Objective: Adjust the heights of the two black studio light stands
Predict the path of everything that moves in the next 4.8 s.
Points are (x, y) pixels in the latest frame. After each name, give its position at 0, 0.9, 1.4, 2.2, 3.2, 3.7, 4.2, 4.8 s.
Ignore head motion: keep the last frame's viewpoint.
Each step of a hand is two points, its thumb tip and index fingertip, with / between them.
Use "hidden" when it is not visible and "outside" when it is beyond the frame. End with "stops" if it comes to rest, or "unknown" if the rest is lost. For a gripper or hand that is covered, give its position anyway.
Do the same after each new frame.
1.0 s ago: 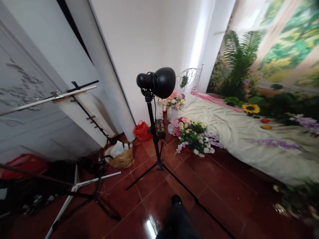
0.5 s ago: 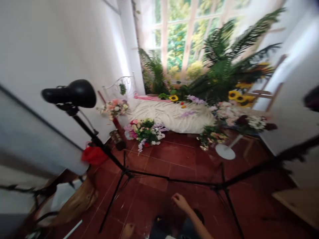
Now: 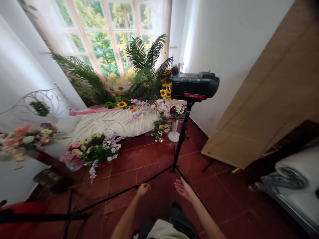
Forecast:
black light stand with boxy ZHEYU light: (185, 125) (183, 120) (183, 121) (184, 120) (185, 116) (187, 111) (188, 105) (188, 105)
left hand: (156, 180)/(155, 183) (189, 131)/(186, 130) (188, 131)/(186, 129) (189, 131)/(186, 129) (187, 131)/(184, 127) (189, 130)/(187, 129) stops
right hand: (179, 177)/(177, 180) (189, 136)/(189, 137) (191, 135)/(188, 140) (186, 129)/(188, 126) (185, 126)/(185, 123) (185, 120)/(186, 116) (187, 114)/(187, 110) (191, 118)/(191, 114)

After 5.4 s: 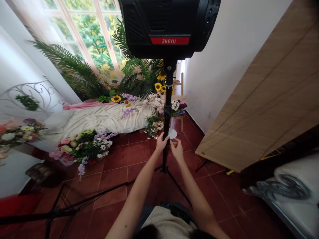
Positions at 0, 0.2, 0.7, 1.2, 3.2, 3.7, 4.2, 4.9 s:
black light stand with boxy ZHEYU light: (168, 108) (168, 108) (168, 107) (168, 108) (139, 167) hidden hidden hidden
black light stand with dome lamp: (30, 218) (30, 218) (30, 218) (30, 218) (30, 218) (30, 218) (30, 218) outside
right hand: (171, 142)/(173, 139) (172, 139)/(171, 141) (170, 143)/(171, 143) (171, 140)/(172, 145) (100, 191)/(103, 191) outside outside outside

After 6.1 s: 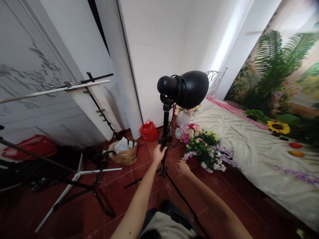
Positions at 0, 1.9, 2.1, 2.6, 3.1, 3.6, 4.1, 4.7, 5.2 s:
black light stand with dome lamp: (165, 135) (166, 122) stops
right hand: (177, 166)/(175, 163) (161, 131)/(163, 127) (161, 128)/(164, 125) (160, 128)/(163, 124) (170, 148)/(169, 142) (172, 142)/(170, 139) (171, 142)/(172, 140) unknown

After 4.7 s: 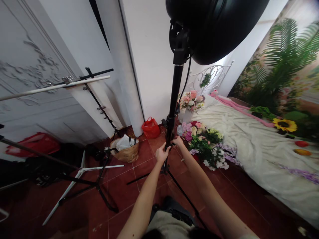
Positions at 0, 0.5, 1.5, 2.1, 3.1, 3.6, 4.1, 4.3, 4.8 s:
black light stand with dome lamp: (170, 120) (171, 120) (171, 121) (172, 121) (178, 151) hidden hidden hidden hidden

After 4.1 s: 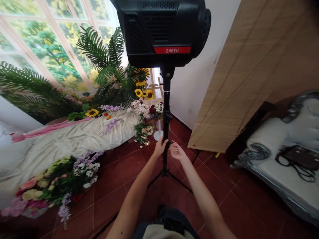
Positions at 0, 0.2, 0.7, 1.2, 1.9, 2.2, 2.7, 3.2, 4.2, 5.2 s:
black light stand with boxy ZHEYU light: (166, 113) (167, 113) (167, 113) (167, 113) (167, 113) (168, 114) (167, 112) (168, 106) (167, 126) (166, 128)
right hand: (173, 142)/(176, 146) (171, 142)/(175, 145) (172, 142)/(174, 146) (172, 147)/(174, 149) (170, 148)/(173, 151) (166, 128)/(172, 119) (163, 121)/(167, 113) (162, 115)/(168, 106) (163, 134)/(168, 127) (170, 146)/(172, 140)

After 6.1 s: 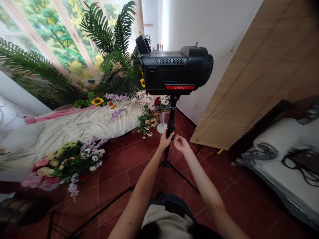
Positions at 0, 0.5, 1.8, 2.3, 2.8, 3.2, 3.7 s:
left hand: (174, 133)/(171, 130) (174, 134)/(171, 130) (162, 149)/(160, 146) unknown
right hand: (177, 137)/(178, 134) (175, 137)/(175, 141) (177, 137)/(181, 136) (150, 180)/(151, 179) outside outside outside

